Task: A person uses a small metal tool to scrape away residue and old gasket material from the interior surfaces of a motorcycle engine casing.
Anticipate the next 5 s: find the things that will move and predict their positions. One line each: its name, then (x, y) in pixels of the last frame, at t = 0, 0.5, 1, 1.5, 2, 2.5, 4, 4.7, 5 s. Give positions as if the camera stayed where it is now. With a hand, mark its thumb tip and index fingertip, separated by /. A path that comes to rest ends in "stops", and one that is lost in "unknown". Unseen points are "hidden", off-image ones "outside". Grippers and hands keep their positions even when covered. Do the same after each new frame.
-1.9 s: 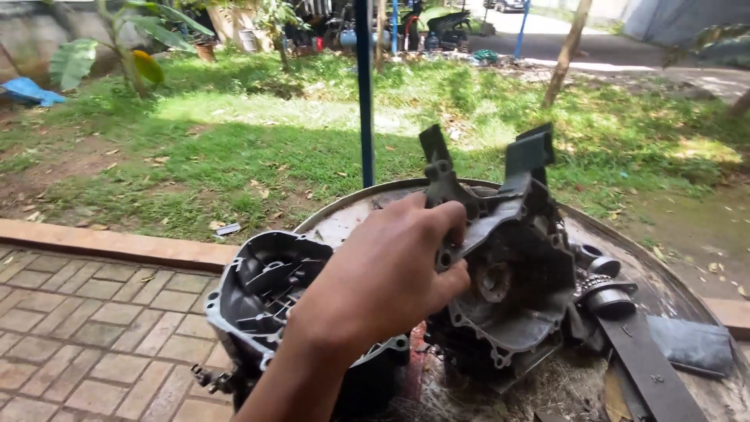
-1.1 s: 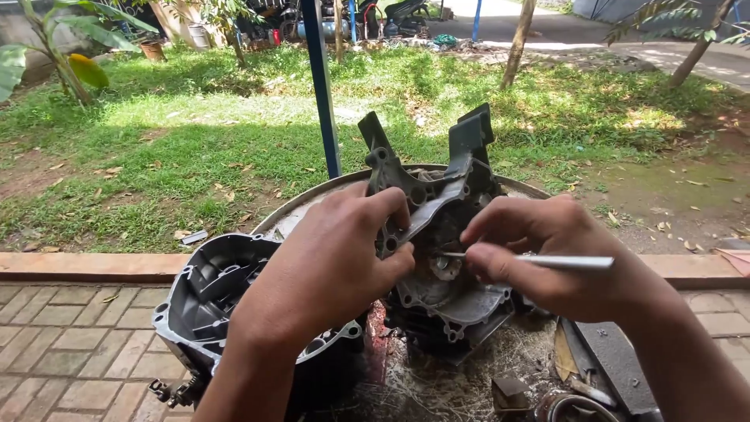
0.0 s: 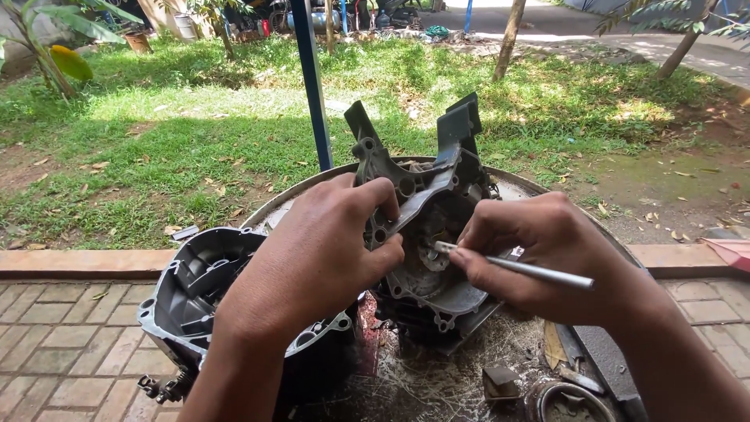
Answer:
thin silver metal scraper tool: (513, 266) (483, 303) (482, 313) (502, 314) (527, 261) (520, 247) (523, 226) (539, 221) (534, 217)
right hand: (450, 260)/(468, 272) (437, 299)/(466, 293) (428, 294)/(455, 298) (450, 310)/(482, 305) (476, 265)/(491, 264) (470, 254)/(492, 256) (469, 236)/(482, 241) (484, 225)/(503, 231) (484, 220)/(499, 222)

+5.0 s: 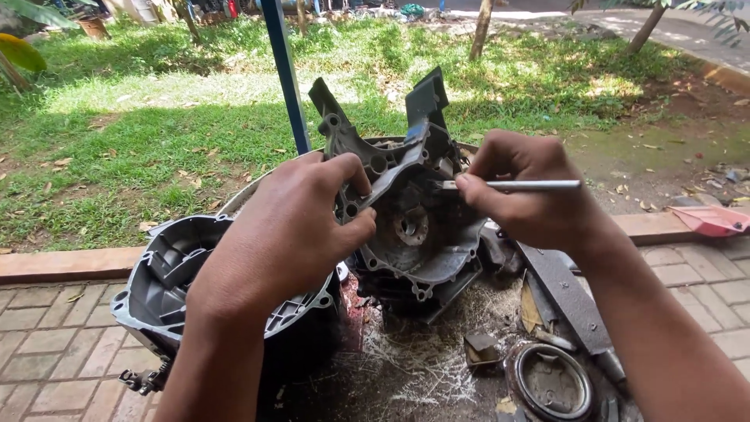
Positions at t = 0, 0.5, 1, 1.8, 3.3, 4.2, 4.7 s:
thin silver metal scraper tool: (506, 185) (496, 202) (526, 180) (503, 228) (490, 215) (491, 223) (511, 200)
left hand: (380, 220)/(369, 200) (385, 222)/(375, 204) (388, 223)/(375, 198) (397, 227)/(382, 201) (390, 224)/(376, 202) stops
right hand: (458, 190)/(473, 191) (439, 209)/(453, 210) (471, 184)/(486, 186) (449, 204)/(461, 214) (428, 224)/(437, 219) (428, 225)/(440, 218) (463, 197)/(479, 198)

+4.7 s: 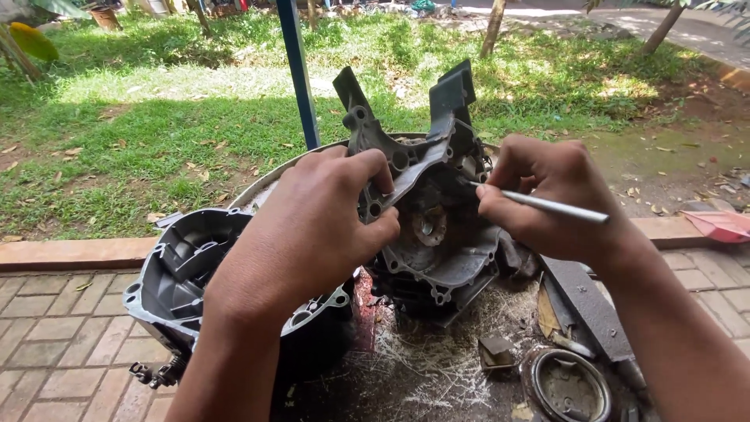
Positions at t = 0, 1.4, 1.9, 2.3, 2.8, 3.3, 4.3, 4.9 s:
thin silver metal scraper tool: (533, 202) (511, 215) (516, 208) (522, 201) (523, 206) (525, 200) (515, 196) (496, 191)
right hand: (482, 197)/(499, 198) (477, 232)/(501, 235) (475, 217)/(487, 223) (476, 209)/(490, 217) (477, 227)/(493, 235) (480, 223)/(494, 231) (472, 211)/(484, 221) (466, 217)/(466, 215)

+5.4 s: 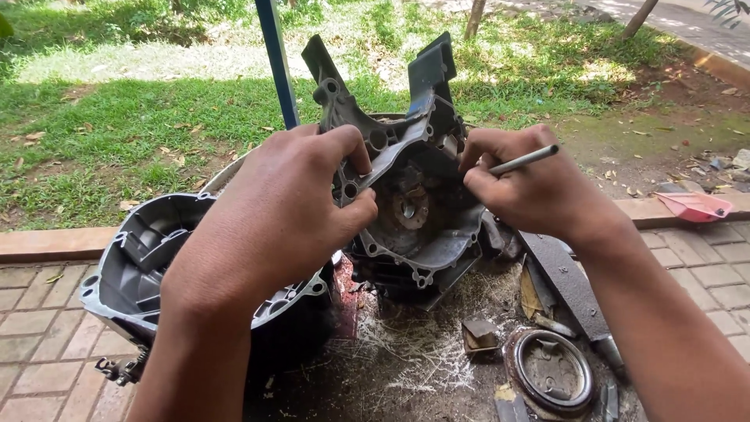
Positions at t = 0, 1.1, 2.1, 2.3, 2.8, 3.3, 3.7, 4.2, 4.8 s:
thin silver metal scraper tool: (510, 166) (522, 156) (502, 187) (486, 217) (480, 219) (489, 196) (469, 224) (475, 224) (470, 215)
right hand: (471, 174)/(465, 187) (475, 166)/(459, 182) (446, 208)/(454, 207) (437, 233)/(438, 244) (440, 240)/(429, 253) (460, 208)/(454, 217) (441, 236)/(431, 242) (442, 244)/(426, 256) (445, 225)/(434, 238)

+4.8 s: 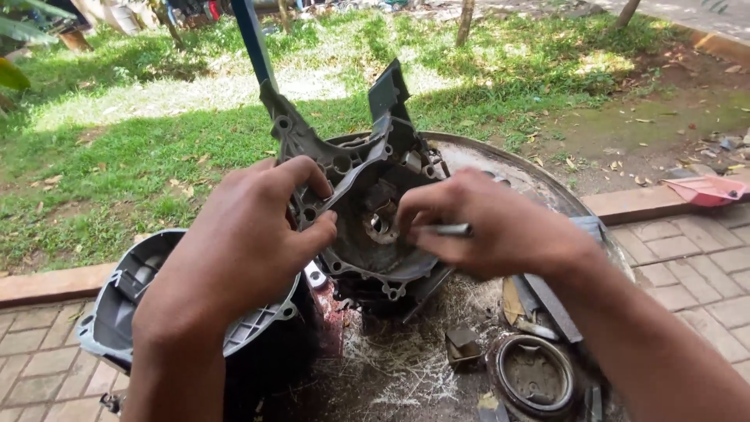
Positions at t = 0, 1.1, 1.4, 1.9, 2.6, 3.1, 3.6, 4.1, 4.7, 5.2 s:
thin silver metal scraper tool: (436, 230) (442, 250) (448, 240) (457, 233) (445, 251) (450, 240) (420, 253) (411, 268) (400, 269) (417, 286)
left hand: (343, 229)/(335, 212) (346, 228)/(333, 214) (348, 230)/(335, 212) (344, 222)/(333, 205) (348, 223)/(333, 211) (355, 234)/(338, 213) (356, 220)/(341, 216) (353, 222)/(341, 212) (341, 223)/(331, 208) (343, 229)/(340, 218)
right hand: (414, 241)/(404, 255) (415, 268)/(408, 278) (426, 253)/(420, 266) (419, 259)/(410, 267) (418, 267)/(403, 273) (421, 259)/(417, 271) (388, 267)/(392, 274) (388, 262)/(404, 268) (379, 263)/(385, 267) (382, 283)/(404, 286)

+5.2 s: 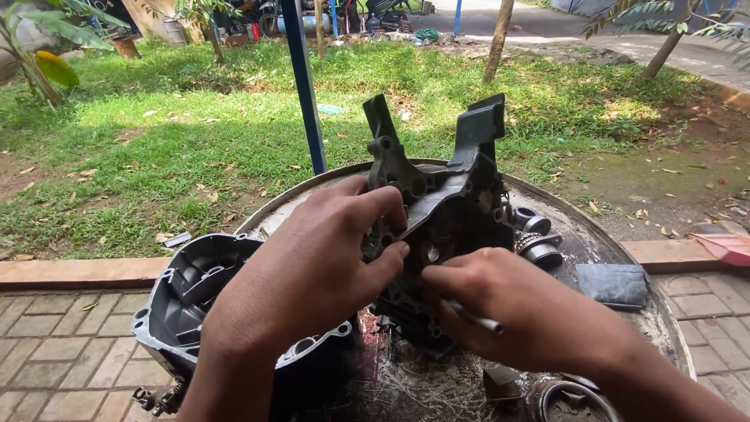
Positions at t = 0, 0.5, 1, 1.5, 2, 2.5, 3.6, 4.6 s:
grey engine crankcase half with two mounting arms: (443, 225) (442, 222) (444, 226) (464, 229) (466, 232) (476, 230) (487, 243) (468, 242)
thin silver metal scraper tool: (469, 314) (466, 291) (469, 303) (467, 311) (468, 296) (479, 290) (489, 317) (491, 318)
left hand: (407, 250)/(402, 239) (404, 249)/(400, 237) (407, 244)/(406, 234) (405, 240)/(413, 235) (405, 249)/(410, 241) (409, 259)/(413, 258) (415, 287)/(429, 274) (405, 267)/(411, 255)
right hand: (432, 307)/(455, 313) (430, 274)/(427, 280) (429, 301)/(444, 302) (423, 306)/(425, 298) (424, 284)/(415, 278) (428, 285)/(412, 281) (451, 329)/(465, 337) (465, 326)/(485, 316)

